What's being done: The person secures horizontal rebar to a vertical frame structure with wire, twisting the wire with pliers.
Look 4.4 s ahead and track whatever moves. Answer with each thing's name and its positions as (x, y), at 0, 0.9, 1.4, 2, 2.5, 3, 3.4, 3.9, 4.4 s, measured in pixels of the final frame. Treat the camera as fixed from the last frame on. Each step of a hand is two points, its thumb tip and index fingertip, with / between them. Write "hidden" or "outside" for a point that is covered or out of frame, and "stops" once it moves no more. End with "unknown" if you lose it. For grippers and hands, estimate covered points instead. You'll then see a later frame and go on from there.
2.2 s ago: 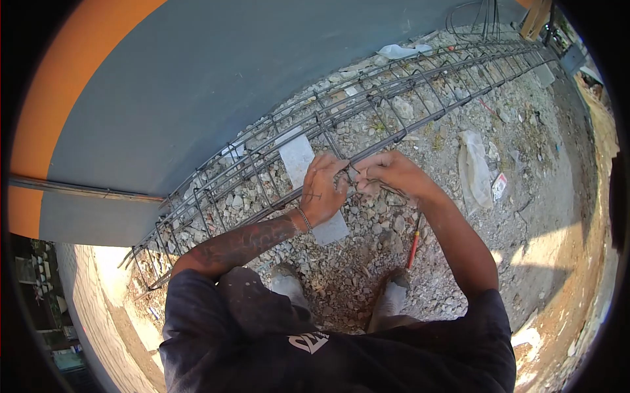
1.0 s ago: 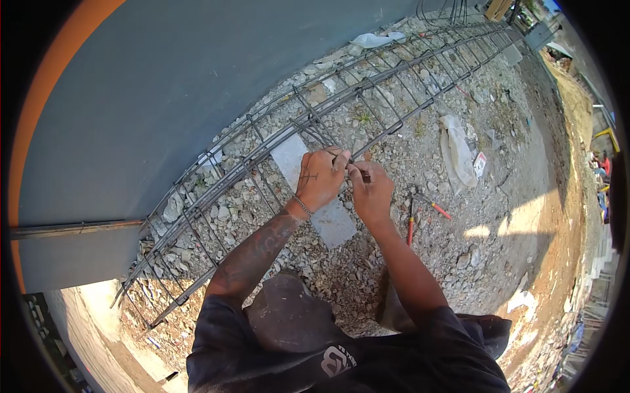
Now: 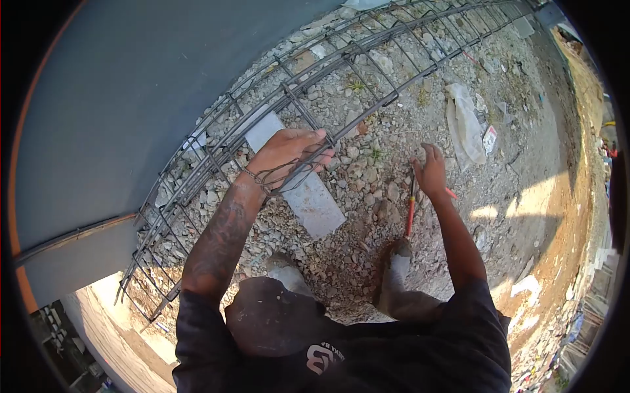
red-handled pliers: (413, 187) (399, 180) (299, 218) (282, 204) (294, 214) (315, 230) (377, 182) (353, 155) (340, 149)
length of tie wire: (295, 173) (284, 164) (285, 173) (281, 198) (284, 196) (284, 194) (362, 148) (364, 138) (341, 91)
left hand: (321, 126)/(325, 139) (315, 149)/(312, 147) (296, 157)/(298, 162) (301, 166)/(288, 178) (298, 180)/(301, 172) (301, 185)/(304, 175) (408, 169)/(404, 140) (407, 140)/(385, 142) (415, 142)/(391, 138)
right hand: (414, 158)/(423, 145) (401, 197)/(406, 198) (370, 241)/(368, 236) (355, 219)/(366, 220) (369, 212)/(377, 209) (371, 215)/(376, 212) (417, 170)/(408, 137) (432, 187)/(432, 178) (381, 142)/(421, 187)

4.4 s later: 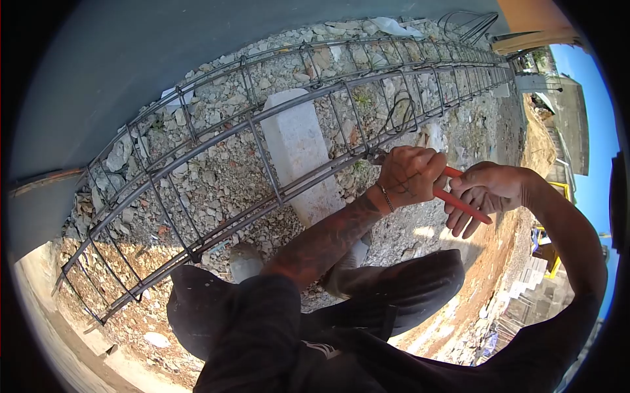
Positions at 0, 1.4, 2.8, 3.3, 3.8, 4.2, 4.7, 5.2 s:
red-handled pliers: (441, 182) (427, 206) (429, 199) (447, 196) (483, 190) (449, 208) (418, 196) (432, 194)
length of tie wire: (399, 118) (382, 197) (408, 188) (415, 192) (479, 145) (429, 188) (396, 146) (423, 160)
left hand: (443, 180)/(429, 171) (420, 194)/(417, 190) (430, 192)/(426, 186) (441, 185)/(438, 180) (483, 202)/(495, 179) (444, 190)/(448, 190) (407, 155)/(397, 146) (421, 159)/(415, 159)
right hand: (453, 183)/(452, 213) (430, 215)/(419, 225) (435, 211)/(450, 190) (449, 202)/(459, 187) (481, 202)/(483, 195) (446, 242)/(445, 239) (426, 214)/(418, 206) (435, 155)/(426, 153)

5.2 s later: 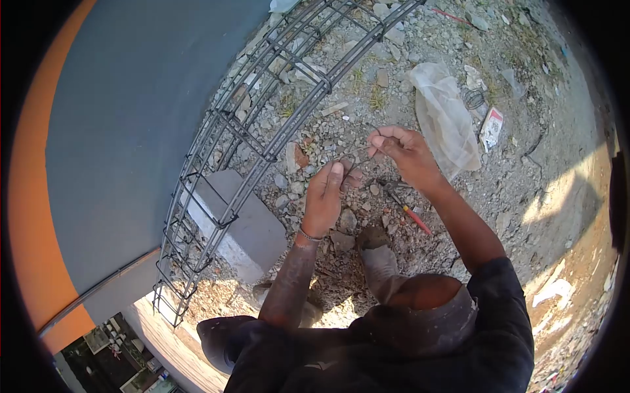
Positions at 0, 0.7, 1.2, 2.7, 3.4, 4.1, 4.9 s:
length of tie wire: (358, 162) (378, 172) (350, 165) (270, 158) (261, 162) (268, 162) (269, 160)
left hand: (341, 168)/(350, 165) (386, 213)/(384, 224) (260, 146)/(231, 149) (257, 140)/(252, 136) (246, 157)/(243, 155) (269, 172)/(252, 171) (254, 158)/(260, 162)
right hand: (373, 144)/(369, 143) (376, 129)/(372, 128) (334, 127)/(330, 133) (278, 153)/(275, 152) (271, 161)/(272, 155) stops

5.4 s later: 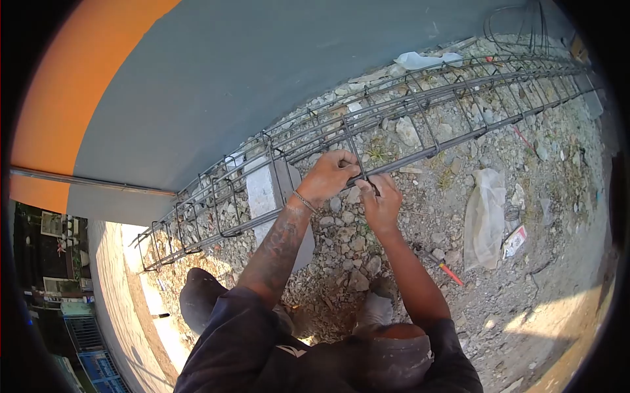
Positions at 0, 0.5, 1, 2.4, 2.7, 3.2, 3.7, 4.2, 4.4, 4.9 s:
red-handled pliers: (442, 264) (442, 264) (442, 264) (442, 264) (442, 264) (442, 264) (430, 269) (430, 279) (424, 252) (392, 229)
length of tie wire: (362, 177) (364, 182) (366, 178) (336, 158) (326, 153) (319, 172) (315, 167) (317, 163) (315, 163) (323, 168)
left hand: (357, 168)/(357, 168) (360, 186)/(366, 172) (371, 186)/(370, 170) (347, 158)/(354, 169) (346, 161)/(352, 170) (348, 174)/(355, 177) (334, 165)/(344, 171) (331, 164)/(336, 173) (328, 167)/(336, 174) (326, 169)/(332, 176)
right hand: (361, 182)/(363, 181) (365, 183)/(365, 181) (388, 173)/(386, 169) (361, 186)/(367, 171) (370, 184)/(377, 171) (378, 195)/(389, 188) (439, 272)/(446, 267) (419, 284)/(425, 287) (412, 266)/(415, 269) (383, 237)/(393, 243)

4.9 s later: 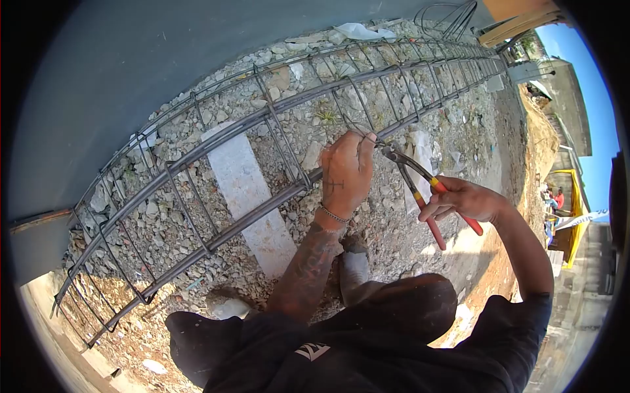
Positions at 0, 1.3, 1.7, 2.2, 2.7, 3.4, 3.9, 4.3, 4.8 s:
red-handled pliers: (425, 189) (421, 181) (424, 177) (437, 156) (440, 159) (445, 166) (436, 148) (435, 150) (444, 192)
length of tie wire: (358, 136) (372, 173) (374, 171) (405, 173) (406, 175) (410, 184) (418, 164) (411, 168) (403, 189)
left hand: (371, 137)/(366, 144) (381, 168)/(380, 162) (381, 167)/(380, 161) (447, 164)/(449, 126) (443, 154)/(436, 148) (451, 169)/(441, 159) (435, 145)/(432, 146) (432, 143)/(430, 143) (442, 182)/(440, 178)
right hand: (434, 195)/(428, 199) (432, 189)/(427, 190) (433, 194)/(431, 192) (449, 166)/(449, 148) (468, 182)/(465, 169) (459, 193)/(471, 202) (451, 149)/(447, 140) (445, 150)/(440, 138) (452, 203)/(453, 197)

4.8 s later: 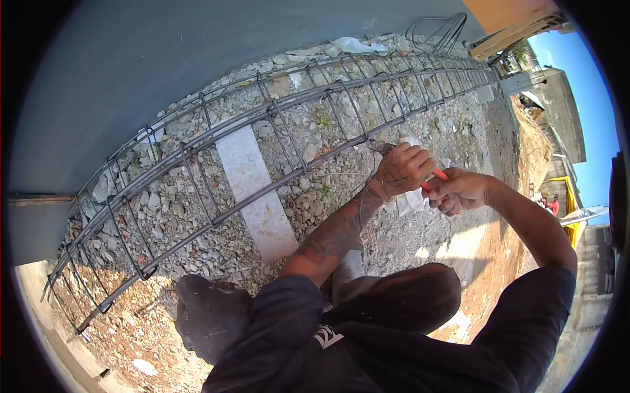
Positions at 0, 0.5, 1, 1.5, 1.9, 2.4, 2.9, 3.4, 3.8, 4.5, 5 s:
red-handled pliers: (428, 176) (429, 169) (436, 187) (421, 200) (407, 188) stops
length of tie wire: (392, 179) (392, 176) (399, 146) (393, 157) (403, 158) (403, 146) (403, 134) (422, 148) (395, 148) (397, 122) (395, 126)
left hand: (428, 170)/(425, 167) (430, 163)/(425, 160) (430, 181)/(412, 135) (390, 159)/(387, 150) (406, 164)/(395, 168) (390, 131)/(380, 121) (403, 142)/(399, 157) (404, 191)/(401, 193) (408, 121)/(406, 111) (406, 113)/(405, 110) (407, 131)/(402, 120)
right hand: (438, 189)/(438, 185) (437, 194)/(440, 193) (442, 220)/(443, 218) (434, 219)/(431, 219) (420, 158)/(414, 151) (405, 103)/(389, 100) (434, 101)/(426, 91) (423, 148)/(417, 143) (397, 141)/(394, 139) (394, 127)/(389, 124) (390, 126)/(387, 126)

